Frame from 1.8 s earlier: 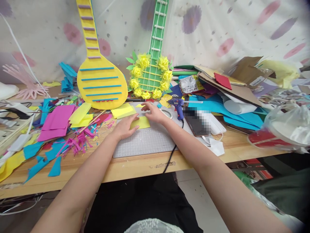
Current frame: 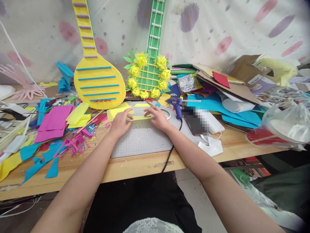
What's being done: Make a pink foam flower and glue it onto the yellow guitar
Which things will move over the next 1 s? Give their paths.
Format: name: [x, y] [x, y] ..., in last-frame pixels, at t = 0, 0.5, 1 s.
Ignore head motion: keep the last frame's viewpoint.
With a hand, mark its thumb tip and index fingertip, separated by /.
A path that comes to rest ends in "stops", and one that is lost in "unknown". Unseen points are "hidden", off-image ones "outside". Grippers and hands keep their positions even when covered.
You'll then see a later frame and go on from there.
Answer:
left hand: [131, 121]/[133, 109] [133, 121]/[129, 109] [132, 119]/[127, 109]

